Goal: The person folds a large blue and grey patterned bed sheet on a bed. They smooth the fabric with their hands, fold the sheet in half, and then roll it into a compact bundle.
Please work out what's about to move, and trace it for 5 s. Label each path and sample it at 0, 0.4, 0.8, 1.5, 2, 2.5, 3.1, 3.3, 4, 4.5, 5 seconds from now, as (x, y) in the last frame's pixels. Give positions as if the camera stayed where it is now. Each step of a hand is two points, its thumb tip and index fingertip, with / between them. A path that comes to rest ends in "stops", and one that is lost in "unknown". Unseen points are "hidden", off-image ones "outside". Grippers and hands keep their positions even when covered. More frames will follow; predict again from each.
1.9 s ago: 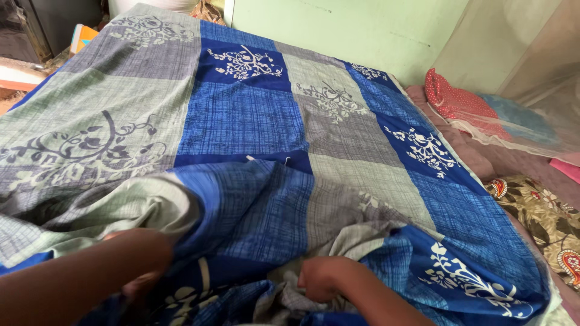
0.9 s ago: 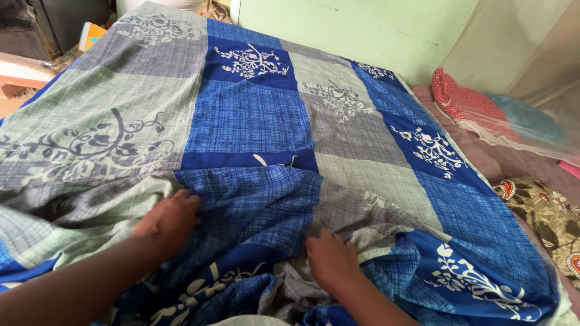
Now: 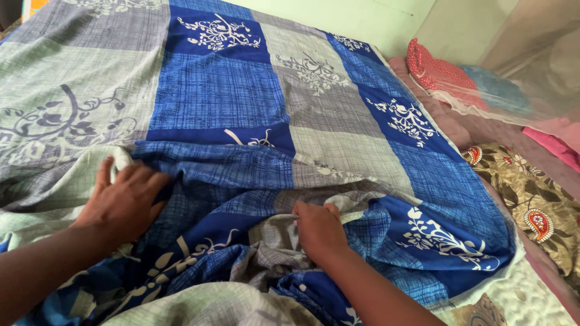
blue and grey patterned bed sheet: (243, 154) (248, 152) (246, 150) (244, 148) (251, 145) (252, 134) (227, 132) (237, 140) (289, 157) (300, 180) (312, 173)
left hand: (163, 201)/(165, 173) (146, 215)/(138, 218) (152, 219)/(146, 212) (142, 291)/(140, 290) (234, 197)/(240, 182) (253, 194)/(252, 166) (239, 177)/(226, 149) (237, 176)/(224, 146) (272, 201)/(271, 175) (275, 199)/(277, 177) (294, 197)/(291, 178)
right hand: (298, 220)/(297, 217) (291, 218)/(308, 229) (287, 238)/(309, 250) (307, 267)/(311, 269) (277, 200)/(281, 191) (271, 202)/(283, 177) (266, 200)/(276, 176) (267, 199)/(278, 174) (277, 204)/(284, 182) (303, 185)/(307, 169) (297, 198)/(300, 171)

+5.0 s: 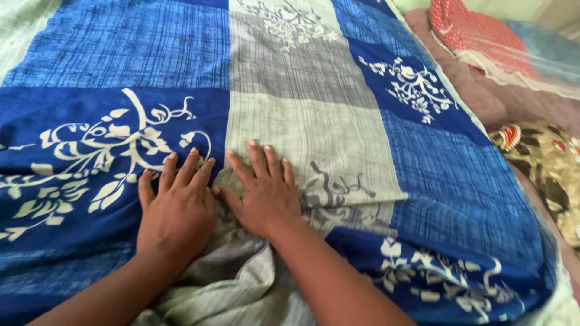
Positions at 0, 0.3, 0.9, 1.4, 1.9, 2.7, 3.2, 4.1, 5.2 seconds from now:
blue and grey patterned bed sheet: (245, 154) (261, 143) (259, 135) (208, 138) (198, 148) (197, 145) (205, 154) (283, 185) (290, 205)
left hand: (207, 190)/(208, 161) (230, 192)/(227, 162) (219, 197)/(208, 163) (230, 202)/(232, 175) (213, 199)/(216, 178) (209, 206)/(209, 178) (214, 232)/(211, 192) (308, 246)/(302, 211) (316, 303)/(307, 286)
right hand: (219, 191)/(232, 151) (242, 168)/(260, 128) (248, 154)/(263, 124) (240, 207)/(245, 167) (230, 211)/(236, 174) (218, 248)/(230, 201) (221, 252)/(235, 205) (314, 320)/(303, 280) outside

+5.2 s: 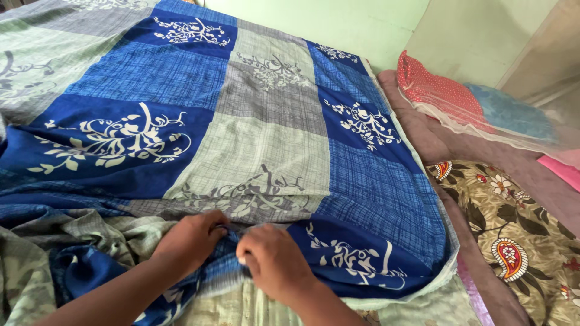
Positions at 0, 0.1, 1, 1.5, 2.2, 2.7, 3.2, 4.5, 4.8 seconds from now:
blue and grey patterned bed sheet: (208, 158) (208, 156) (228, 152) (243, 160) (270, 185) (274, 185) (278, 186) (322, 193) (336, 199)
left hand: (225, 230)/(224, 223) (225, 227)/(228, 211) (255, 196)/(245, 203) (266, 277)/(264, 263) (293, 279)/(282, 264) outside/(279, 324) (341, 301)/(330, 298) (410, 312)/(405, 307) outside
right hand: (242, 258)/(242, 257) (244, 249)/(245, 246) (285, 229)/(279, 224) (291, 225)/(293, 229) (311, 270)/(308, 253) (350, 287)/(346, 284) (339, 264)/(336, 249) (367, 253)/(357, 239) (395, 273)/(385, 263)

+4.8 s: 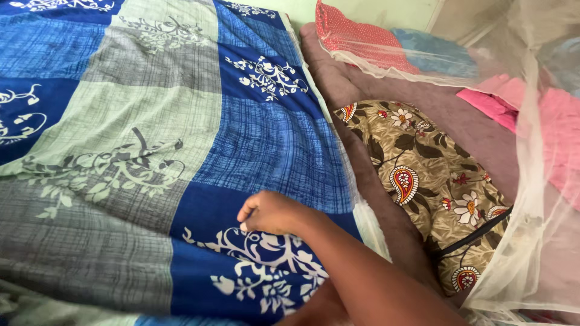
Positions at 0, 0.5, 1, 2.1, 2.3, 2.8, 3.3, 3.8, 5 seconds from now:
blue and grey patterned bed sheet: (168, 161) (170, 160) (177, 159) (242, 170) (244, 174) (245, 175) (273, 180) (264, 176) (242, 168)
left hand: (334, 289)/(338, 283) (288, 265)/(293, 252) (286, 261)/(279, 222) (263, 241)/(247, 208) (282, 240)/(267, 204) (303, 240)/(292, 200) (314, 245)/(299, 204) (324, 249)/(311, 209) (284, 237)/(284, 218)
right hand: (244, 230)/(243, 222) (299, 222)/(290, 216) (294, 222)/(295, 191) (317, 224)/(321, 206) (331, 226)/(335, 208) (357, 231)/(349, 208) (375, 233)/(366, 214) (388, 222)/(382, 202) (299, 194)/(295, 179)

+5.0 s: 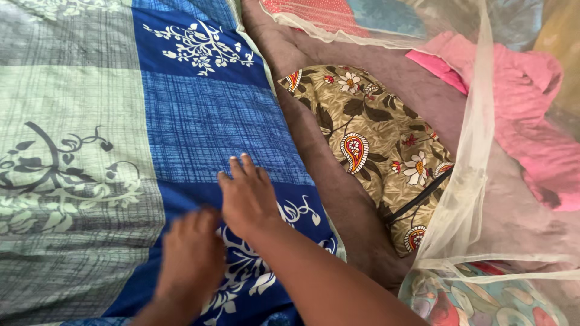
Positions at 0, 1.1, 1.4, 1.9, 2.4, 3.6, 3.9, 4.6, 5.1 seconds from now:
blue and grey patterned bed sheet: (150, 168) (112, 124) (99, 113) (65, 111) (2, 119) (50, 144) outside outside outside
left hand: (214, 241)/(214, 219) (115, 197)/(100, 162) (121, 205)/(103, 172) (122, 232)/(95, 201) (120, 239)/(92, 204) outside outside/(12, 158) outside outside
right hand: (227, 190)/(222, 172) (125, 186)/(134, 160) (124, 191)/(132, 161) (121, 202)/(133, 169) (112, 207)/(121, 172) (10, 170)/(25, 137) (35, 183)/(52, 153) outside outside

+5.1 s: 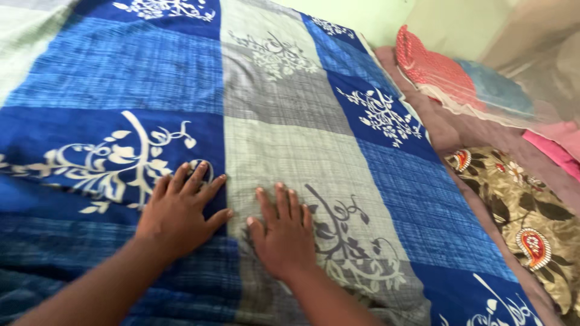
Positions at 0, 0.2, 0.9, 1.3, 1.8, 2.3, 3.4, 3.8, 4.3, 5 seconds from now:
blue and grey patterned bed sheet: (236, 170) (222, 171) (163, 147) (159, 144) (196, 129) (211, 112) (76, 90) (46, 84) (16, 81) outside
left hand: (226, 210)/(221, 170) (173, 195)/(155, 149) (129, 181)/(117, 151) (112, 192)/(103, 152) (107, 157)/(90, 120) (124, 169)/(105, 135) outside outside outside outside
right hand: (251, 216)/(263, 186) (220, 198)/(242, 170) (162, 200)/(191, 170) (142, 205)/(183, 173) (122, 143)/(140, 115) (132, 152)/(156, 126) outside/(35, 120) outside/(21, 123) outside outside

